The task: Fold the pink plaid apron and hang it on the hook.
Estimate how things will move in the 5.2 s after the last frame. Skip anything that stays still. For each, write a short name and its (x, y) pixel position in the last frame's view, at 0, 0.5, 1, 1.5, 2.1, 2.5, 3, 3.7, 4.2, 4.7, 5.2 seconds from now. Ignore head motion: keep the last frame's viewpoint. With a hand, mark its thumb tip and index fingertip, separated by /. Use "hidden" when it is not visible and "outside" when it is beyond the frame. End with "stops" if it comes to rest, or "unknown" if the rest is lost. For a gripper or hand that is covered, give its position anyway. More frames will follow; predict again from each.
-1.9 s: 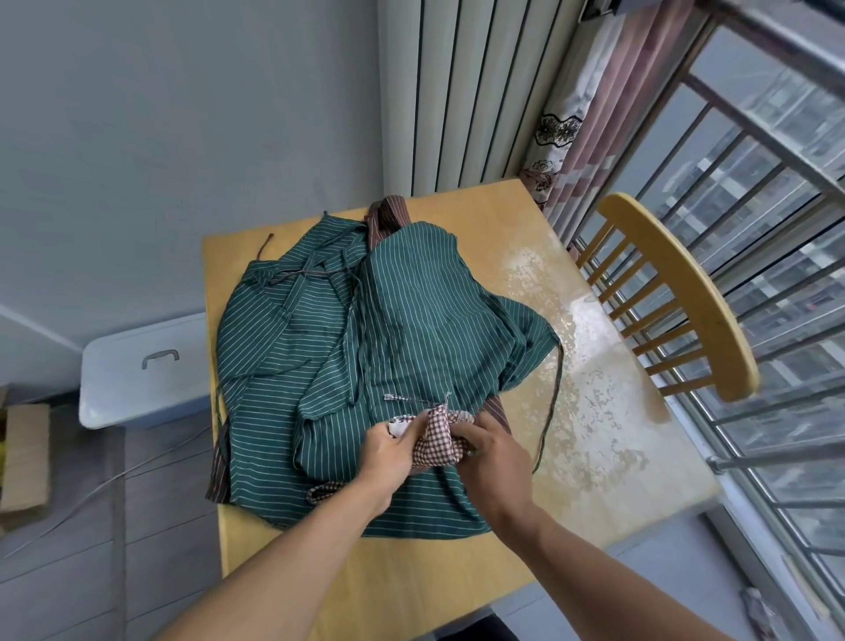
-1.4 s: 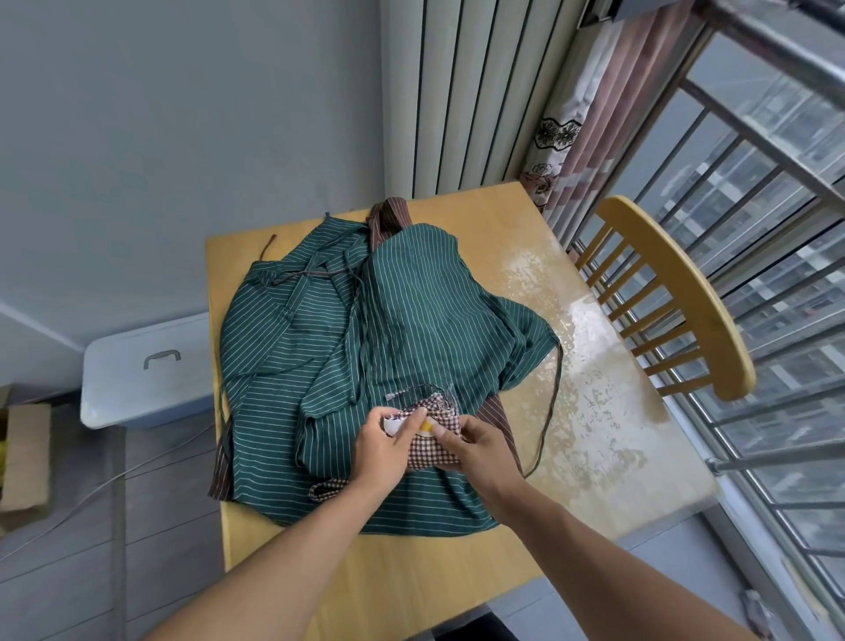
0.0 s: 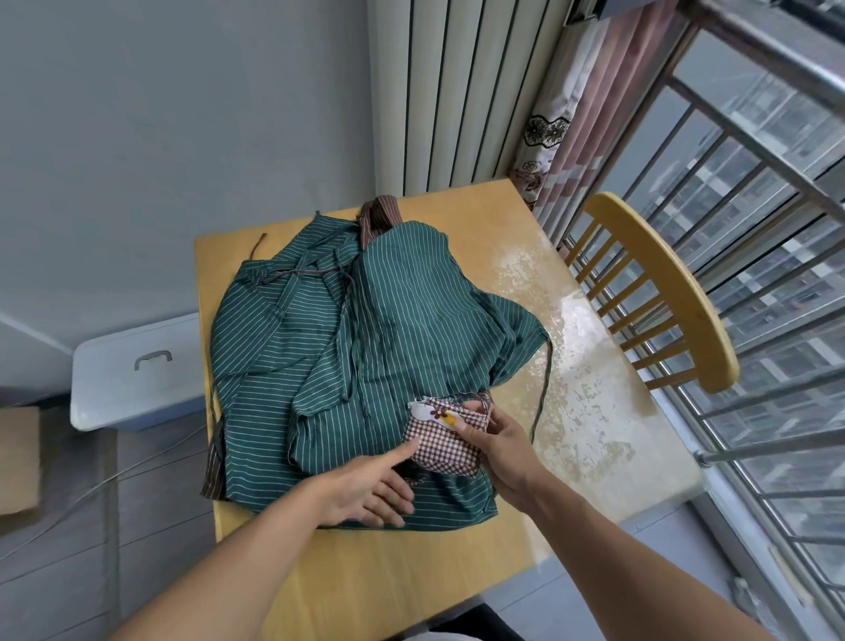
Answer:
pink plaid apron: (446, 436) (428, 471) (433, 462) (427, 423) (439, 466) (430, 460) (435, 464) (448, 455) (446, 448) (440, 446) (435, 451)
left hand: (420, 445)/(411, 493) (423, 462)/(424, 450) (429, 446)/(427, 444) (412, 416)/(430, 417) (426, 456)/(440, 452) (424, 457)/(429, 448) (437, 450)/(429, 436) (443, 466)/(447, 446) (432, 457)/(435, 444) (413, 452)/(432, 444) (419, 459)/(429, 449)
right hand: (455, 426)/(457, 413) (465, 416)/(445, 437) (439, 410)/(444, 422) (429, 472)/(418, 472) (467, 446)/(451, 449) (453, 423)/(440, 434) (453, 411)/(456, 432) (452, 427)/(457, 439) (462, 427)/(467, 425) (470, 434)/(472, 445) (462, 447)/(457, 445)

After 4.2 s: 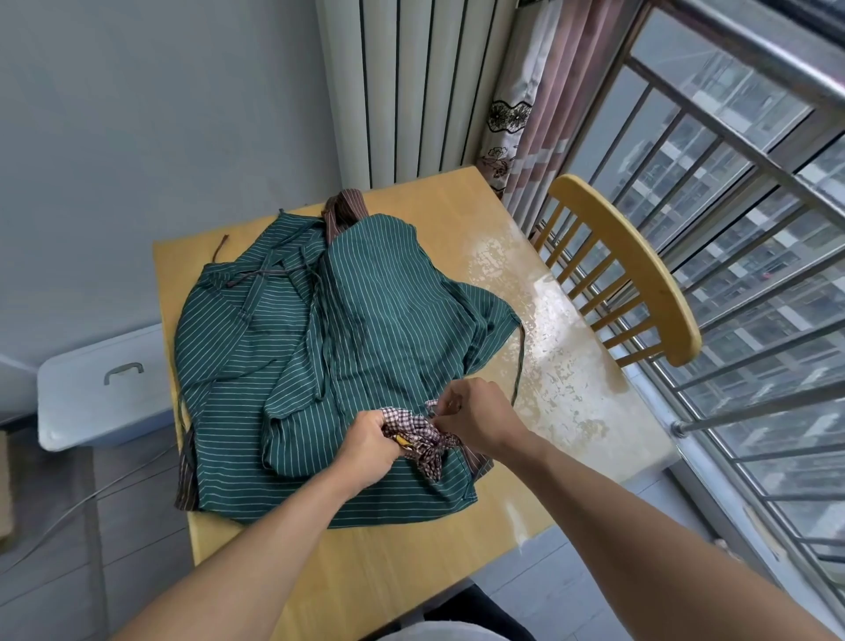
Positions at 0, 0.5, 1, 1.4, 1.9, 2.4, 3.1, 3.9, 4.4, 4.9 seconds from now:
pink plaid apron: (420, 440) (414, 439) (409, 444) (410, 439) (404, 446) (398, 434) (380, 430) (367, 436) (369, 434) (367, 428)
left hand: (407, 451)/(409, 437) (388, 447)/(406, 438) (394, 453)/(403, 443) (385, 448)/(401, 438) (398, 455)/(396, 426) (387, 434)/(374, 429) (365, 444)/(372, 432) (312, 443)/(315, 445) (293, 444)/(303, 445) (369, 457)/(345, 441)
right hand: (434, 418)/(439, 416) (443, 425)/(446, 436) (435, 438)/(431, 436) (443, 426)/(435, 429) (419, 423)/(432, 436) (405, 417)/(401, 433) (378, 437)/(373, 445) (385, 444)/(381, 453) (409, 434)/(406, 440) (371, 449)/(377, 418)

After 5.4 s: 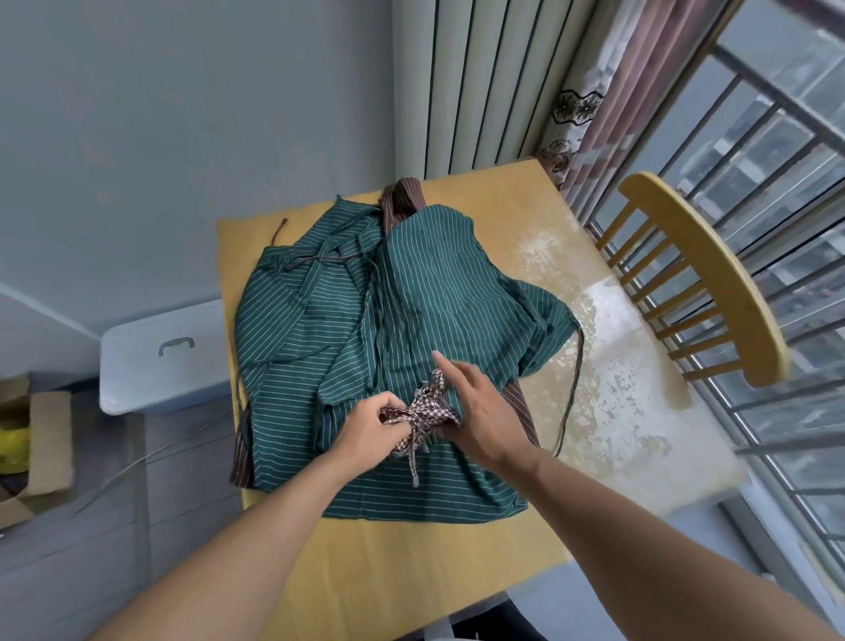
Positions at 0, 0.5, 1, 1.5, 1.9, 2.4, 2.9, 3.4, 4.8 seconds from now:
pink plaid apron: (422, 415) (442, 381) (489, 386) (658, 490) outside hidden hidden hidden hidden
left hand: (405, 425)/(408, 415) (419, 382)/(413, 346) (466, 374)/(457, 342) (624, 473)/(625, 436) outside outside unknown
right hand: (437, 428)/(436, 357) (450, 373)/(449, 369) (539, 412)/(539, 412) (721, 557)/(718, 514) outside unknown

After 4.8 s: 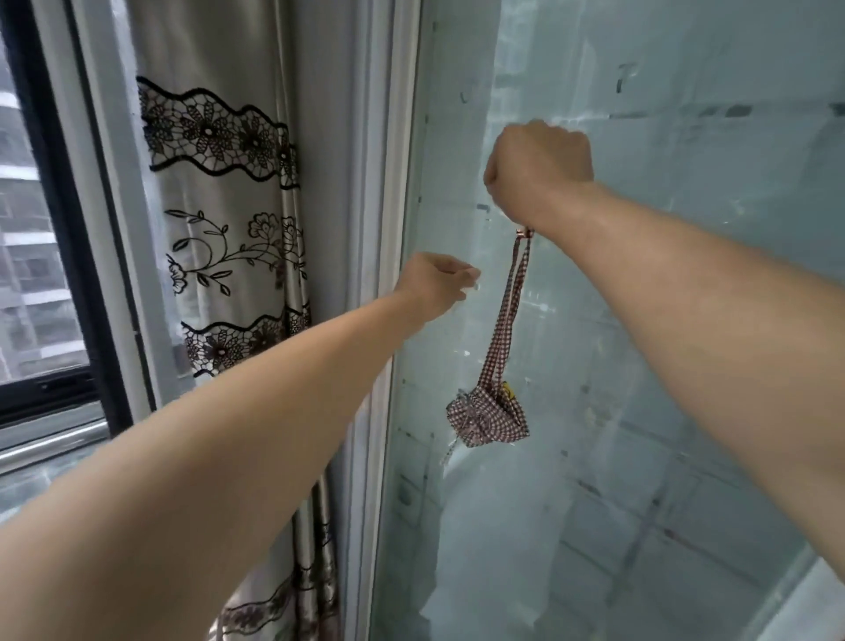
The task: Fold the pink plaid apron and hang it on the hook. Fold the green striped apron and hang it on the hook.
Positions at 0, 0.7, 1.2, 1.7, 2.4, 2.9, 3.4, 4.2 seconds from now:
left hand: (473, 267)/(470, 275) outside unknown
right hand: (521, 178)/(503, 175) (135, 556)/(142, 560) unknown

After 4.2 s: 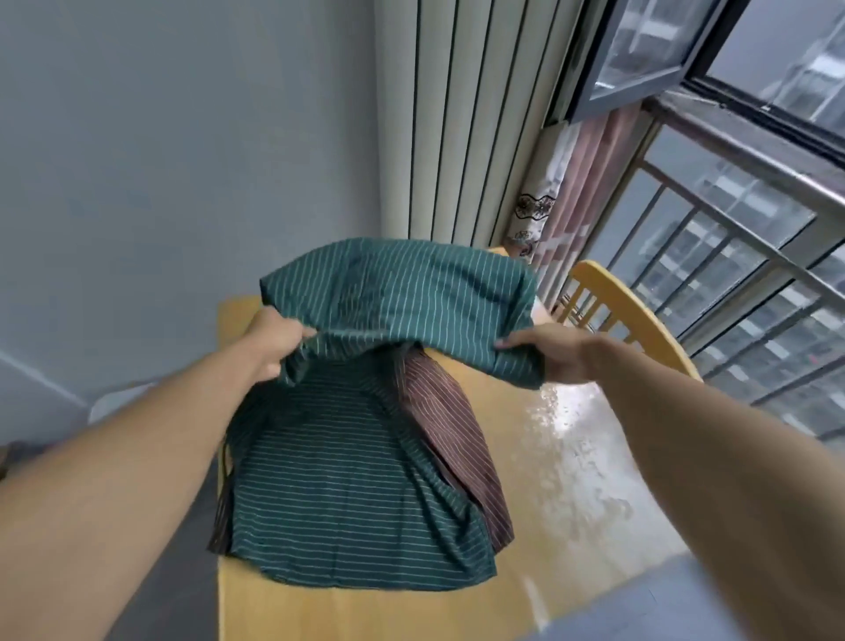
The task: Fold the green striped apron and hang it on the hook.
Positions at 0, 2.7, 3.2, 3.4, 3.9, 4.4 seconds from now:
green striped apron: (403, 301) (351, 321) (356, 473) (349, 496) (324, 426) (323, 392)
left hand: (314, 330)/(297, 320) (284, 335)/(285, 336) (223, 498)/(238, 477) (208, 521)/(212, 492) (341, 392)/(334, 389) (334, 377)/(335, 377)
right hand: (495, 346)/(491, 350) (534, 458)/(536, 469) (531, 621)/(538, 621) (524, 604)/(532, 603) (223, 475)/(266, 426) (388, 404)/(422, 408)

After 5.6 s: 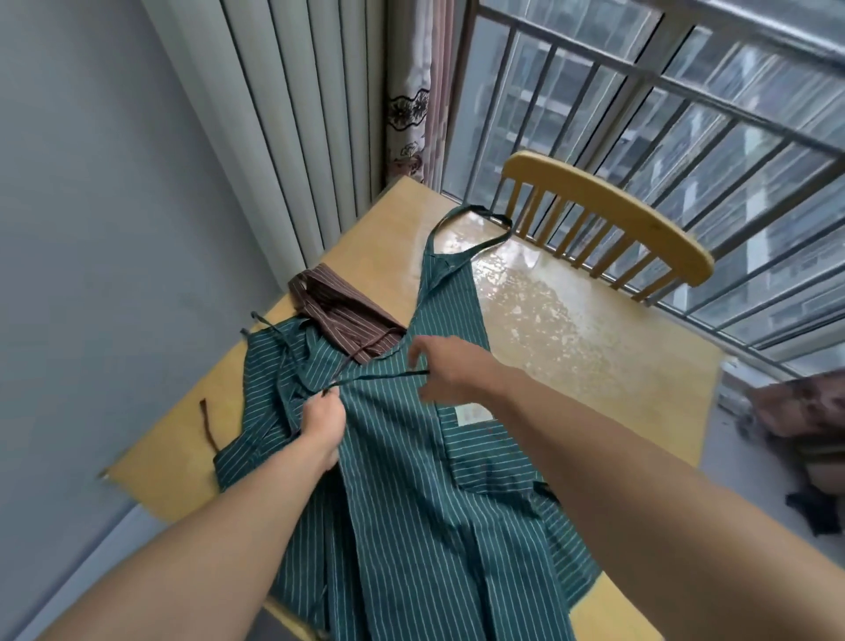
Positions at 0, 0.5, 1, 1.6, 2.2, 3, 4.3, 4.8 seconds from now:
green striped apron: (436, 463) (424, 457) (427, 449) (437, 459) (442, 485) (437, 506) (421, 524) (381, 503)
left hand: (332, 386)/(340, 393) (285, 371)/(302, 395) (349, 402)/(316, 411) (352, 424)/(318, 419) (381, 536)/(365, 559) (397, 630)/(335, 583) (349, 607)/(318, 628) (352, 532)/(326, 518)
right hand: (427, 388)/(413, 361) (381, 311)/(382, 269) (498, 421)/(512, 431) (501, 455)/(525, 460) outside/(550, 616) outside (520, 635)/outside outside

